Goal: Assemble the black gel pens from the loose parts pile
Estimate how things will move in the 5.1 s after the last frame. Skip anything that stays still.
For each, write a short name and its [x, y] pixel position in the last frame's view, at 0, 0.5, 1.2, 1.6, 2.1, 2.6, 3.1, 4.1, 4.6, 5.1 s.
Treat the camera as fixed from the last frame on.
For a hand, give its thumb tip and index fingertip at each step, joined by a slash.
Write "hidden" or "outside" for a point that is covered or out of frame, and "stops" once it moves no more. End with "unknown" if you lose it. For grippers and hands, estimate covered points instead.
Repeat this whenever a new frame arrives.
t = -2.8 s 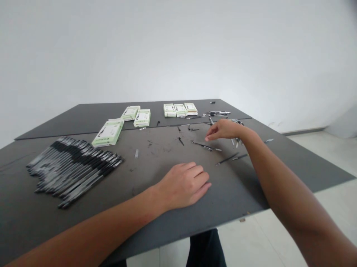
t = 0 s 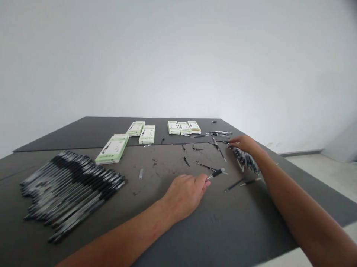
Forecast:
clear pen barrel with black grip: [213, 175] [214, 178] [214, 178] [214, 178] [209, 175] [202, 167] stops
thin black ink refill: [221, 153] [221, 153] [221, 153] [221, 151] [223, 148] [219, 130] [222, 130] [221, 129] [220, 129] [213, 134]
left hand: [208, 183]/[203, 185] [209, 186]/[203, 188] [209, 186]/[203, 188] [208, 186]/[203, 188] [206, 182]/[202, 185] [203, 175]/[200, 180] stops
right hand: [230, 143]/[229, 143] [228, 143]/[228, 143] [224, 142]/[227, 142] [220, 154]/[225, 154] [225, 150]/[228, 152] [212, 136]/[213, 140] [213, 136]/[217, 140] [211, 137]/[216, 140] [211, 138]/[215, 140] [207, 144]/[206, 145]

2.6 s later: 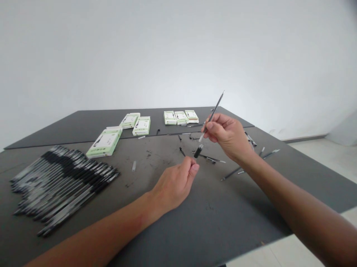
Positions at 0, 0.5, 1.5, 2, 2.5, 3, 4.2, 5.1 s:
clear pen barrel with black grip: [196, 156] [195, 157] [195, 157] [195, 157] [193, 156] [193, 158] [203, 162] [203, 162]
thin black ink refill: [212, 116] [214, 114] [214, 113] [213, 113] [205, 121] [195, 152] hidden hidden
left hand: [196, 166]/[195, 170] [196, 166]/[194, 172] [196, 167]/[195, 173] [196, 166]/[194, 173] [195, 164]/[194, 172] [195, 165]/[194, 172] [201, 172]/[199, 171] [200, 171]/[199, 172]
right hand: [204, 122]/[207, 127] [204, 122]/[210, 126] [203, 123]/[209, 127] [203, 124]/[208, 127] [199, 132]/[198, 133] [246, 100]/[230, 107] unknown

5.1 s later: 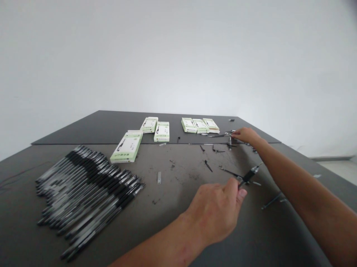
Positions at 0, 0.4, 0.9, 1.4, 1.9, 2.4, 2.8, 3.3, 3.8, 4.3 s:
clear pen barrel with black grip: [244, 182] [241, 180] [222, 171] [195, 197] [200, 200] stops
silver cone pen tip: [232, 134] [232, 132] [226, 137] [197, 159] [207, 164] [209, 163] [207, 168] [207, 176] [205, 169] [204, 169]
left hand: [243, 193]/[237, 193] [242, 192]/[236, 192] [228, 180]/[227, 189] [205, 209]/[202, 225] [210, 213]/[205, 237] [210, 213]/[204, 237] [209, 212]/[205, 236] [209, 211]/[206, 233] [210, 210]/[208, 232] [209, 210]/[208, 230]
right hand: [232, 136]/[232, 135] [233, 133]/[234, 135] [224, 128]/[227, 142] [201, 158]/[197, 153] [209, 163]/[201, 161] [212, 160]/[205, 161] [209, 166]/[201, 167] [207, 172]/[197, 171] [213, 170]/[195, 172] [213, 169]/[194, 172]

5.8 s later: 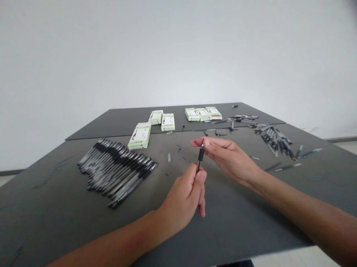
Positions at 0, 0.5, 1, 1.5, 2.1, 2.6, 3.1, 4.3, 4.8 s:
clear pen barrel with black grip: [199, 164] [198, 164] [196, 166] [192, 169] [196, 168] [196, 169] [197, 168] [201, 172] [195, 167]
silver cone pen tip: [204, 142] [203, 144] [202, 145] [197, 151] [201, 153] [202, 153] [203, 154] [210, 159] [202, 154]
left hand: [206, 171]/[206, 184] [205, 169]/[205, 184] [203, 169]/[202, 182] [201, 168]/[200, 172] [201, 170]/[198, 185] [201, 169]/[200, 186] [202, 168]/[200, 186] [204, 173]/[200, 190] [199, 167]/[199, 184]
right hand: [204, 142]/[195, 143] [201, 145]/[193, 146] [201, 147]/[190, 150] [199, 152]/[188, 151] [235, 113]/[232, 118] unknown

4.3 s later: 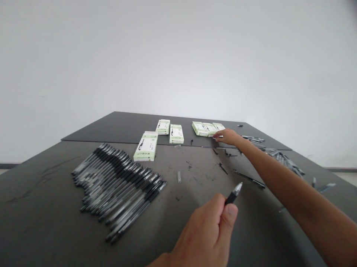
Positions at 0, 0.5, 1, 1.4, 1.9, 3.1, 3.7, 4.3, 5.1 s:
clear pen barrel with black grip: [227, 203] [219, 195] [215, 192] [221, 201] [226, 203] [230, 208] [235, 217] [237, 217] [164, 224]
silver cone pen tip: [238, 188] [226, 179] [220, 176] [229, 183] [234, 186] hidden hidden hidden hidden
clear pen cap with black clip: [218, 137] [218, 139] [239, 166] [251, 175] [250, 182] [247, 188] [261, 207] [255, 205] [184, 207]
left hand: [233, 205]/[226, 227] [227, 197]/[222, 218] [221, 194]/[217, 206] [226, 202]/[222, 213] [231, 208]/[226, 214] [237, 213]/[231, 219] [240, 223]/[235, 227] [241, 224]/[236, 230] [173, 226]/[173, 219]
right hand: [217, 140]/[214, 139] [222, 139]/[215, 139] [247, 168]/[236, 163] [261, 167]/[247, 172] [259, 173]/[247, 177] [287, 165]/[234, 168] [267, 186]/[225, 164] [287, 166]/[229, 160] [291, 139]/[259, 138]

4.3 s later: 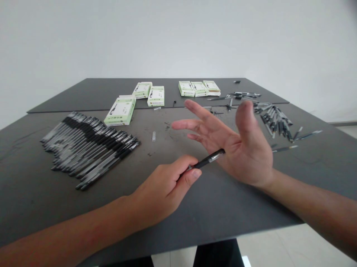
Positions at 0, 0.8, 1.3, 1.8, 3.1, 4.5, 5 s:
clear pen barrel with black grip: [197, 165] [126, 176] [121, 163] [117, 167] hidden hidden hidden
clear pen cap with black clip: [217, 154] [148, 162] [137, 155] [129, 160] hidden hidden hidden
left hand: [198, 170]/[196, 175] [133, 177]/[138, 172] [124, 167]/[124, 161] [130, 166]/[125, 163] [244, 189]/[228, 190] [245, 185]/[227, 188] [246, 128]/[235, 138]
right hand: [243, 99]/[181, 106] [273, 73]/[239, 83] [240, 92]/[230, 87] [249, 86]/[240, 75] [266, 110]/[267, 109] unknown

